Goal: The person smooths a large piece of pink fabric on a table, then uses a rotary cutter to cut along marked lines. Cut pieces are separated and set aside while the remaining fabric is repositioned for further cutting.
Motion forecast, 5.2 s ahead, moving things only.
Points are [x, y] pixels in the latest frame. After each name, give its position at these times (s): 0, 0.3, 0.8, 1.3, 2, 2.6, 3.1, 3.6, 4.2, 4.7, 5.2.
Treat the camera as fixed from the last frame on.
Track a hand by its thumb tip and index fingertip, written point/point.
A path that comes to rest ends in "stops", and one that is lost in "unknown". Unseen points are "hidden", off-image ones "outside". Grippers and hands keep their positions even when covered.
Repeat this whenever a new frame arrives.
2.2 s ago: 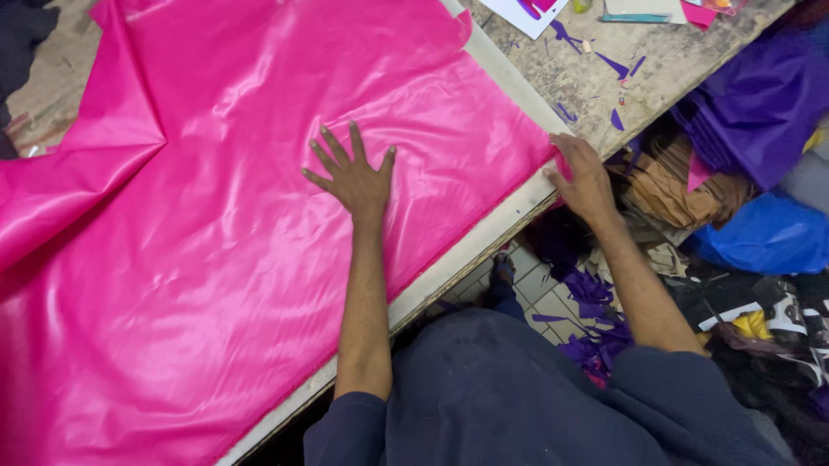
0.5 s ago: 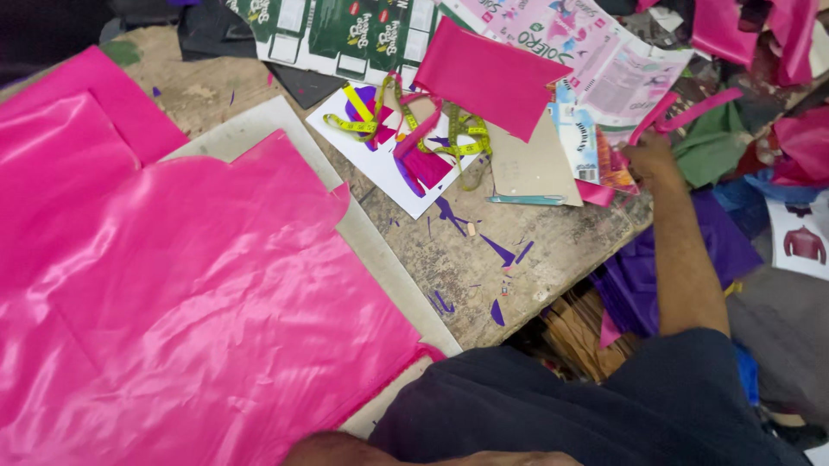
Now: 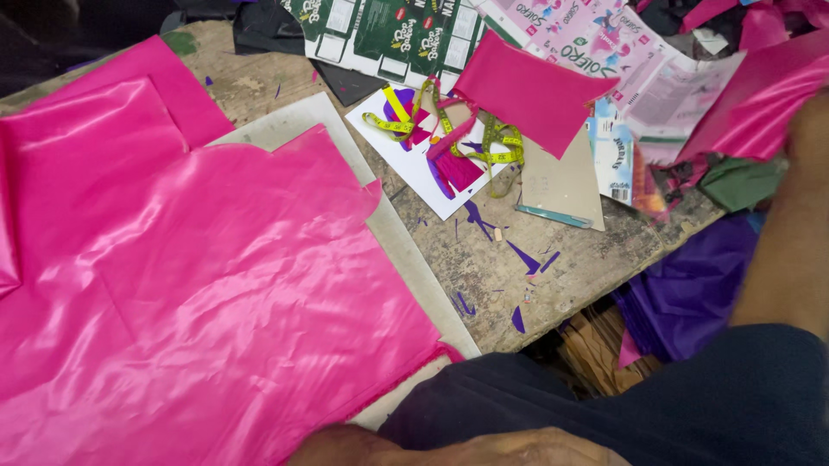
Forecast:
small pink fabric pattern piece: [758, 101] [645, 151] [359, 280] [286, 321] [285, 333] [266, 346] [262, 352] [272, 333] [269, 327] [262, 333] [256, 355]

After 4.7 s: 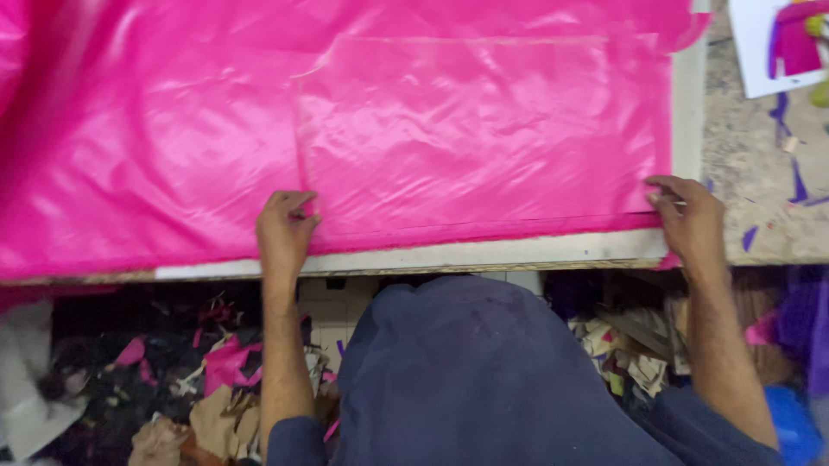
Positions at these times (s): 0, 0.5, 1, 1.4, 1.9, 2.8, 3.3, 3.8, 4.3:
small pink fabric pattern piece: [482, 132] [459, 150] [461, 147] [464, 146] [466, 132] stops
left hand: [320, 220]/[312, 191] [315, 223]/[308, 196] [312, 224]/[304, 197] [305, 224]/[296, 200] [303, 214]/[293, 193] [308, 206]/[297, 182] stops
right hand: [652, 198]/[652, 180] [647, 200]/[664, 186] [642, 199]/[660, 183] [638, 198]/[654, 182] [634, 192]/[651, 176] [631, 188]/[643, 173] [626, 183]/[643, 160] stops

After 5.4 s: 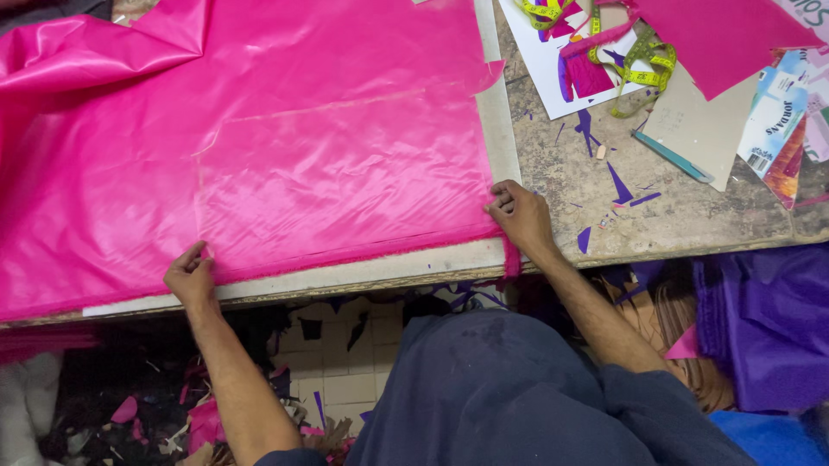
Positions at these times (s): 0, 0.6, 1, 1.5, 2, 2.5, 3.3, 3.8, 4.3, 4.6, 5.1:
teal utility knife: [672, 155] [672, 155] [672, 155] [672, 155] [672, 155] [661, 155] [497, 130] [485, 111] [482, 116] [493, 181] [511, 202]
left hand: [214, 251]/[199, 229] [215, 241]/[201, 232] [209, 244]/[199, 232] [207, 241]/[200, 231] [211, 241]/[197, 221] [445, 147]/[432, 94] [475, 178]/[463, 95] [480, 181]/[470, 96] [481, 184]/[471, 97] [480, 182]/[471, 95] [477, 173]/[483, 124]
right hand: [486, 208]/[495, 192] [487, 205]/[486, 185] [488, 206]/[487, 188] [486, 207]/[488, 192] [567, 190]/[571, 162] [651, 150]/[652, 141] [493, 119]/[496, 113] [481, 108]/[483, 94] [478, 113]/[480, 104] [494, 179]/[494, 167] [507, 210]/[506, 198]

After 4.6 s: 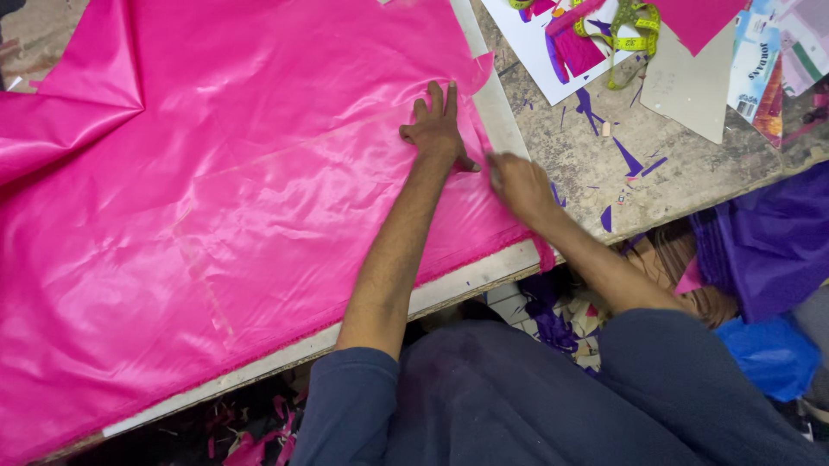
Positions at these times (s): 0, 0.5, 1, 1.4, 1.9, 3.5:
teal utility knife: [495, 172] [519, 192] [519, 206] [541, 265] [565, 229] [247, 317]
left hand: [478, 173]/[449, 83] [473, 165]/[471, 114] [502, 210]/[493, 173] [504, 209]/[492, 169] [488, 198]/[483, 164] [246, 328]/[240, 304]
right hand: [495, 169]/[490, 156] [516, 199]/[511, 186] [512, 206]/[509, 189] [537, 272]/[532, 248] [551, 216]/[549, 193] [258, 306]/[243, 316]

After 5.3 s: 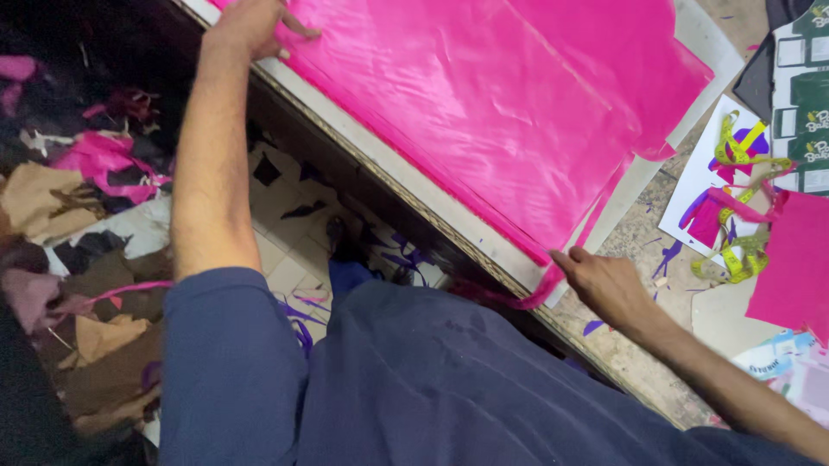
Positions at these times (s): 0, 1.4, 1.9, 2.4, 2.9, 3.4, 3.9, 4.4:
teal utility knife: [570, 263] [326, 97] [398, 139] [437, 243] [531, 180] outside [478, 17] [494, 31]
right hand: [575, 271]/[555, 250] [323, 105]/[328, 84] [388, 149]/[390, 146] [432, 253]/[444, 235] [525, 179]/[536, 173] outside [465, 12]/outside [477, 14]/outside

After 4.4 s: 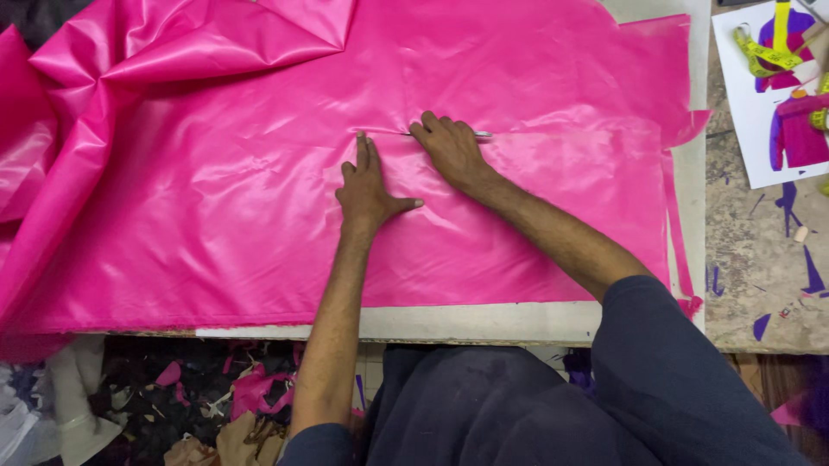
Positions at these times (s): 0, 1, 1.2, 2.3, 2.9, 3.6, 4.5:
teal utility knife: [447, 135] [670, 127] [725, 129] [418, 265] [395, 185] [356, 225] [367, 232]
left hand: [421, 210]/[364, 140] [402, 205]/[349, 132] [404, 202]/[351, 130] [376, 145]/[390, 129] [396, 163]/[433, 142] [417, 185]/[421, 179] [426, 196]/[439, 183]
right hand: [424, 135]/[416, 124] [656, 129]/[641, 121] [701, 132]/[694, 122] [415, 268]/[427, 243] [388, 186]/[401, 168] [354, 217]/[374, 207] [359, 224]/[374, 207]

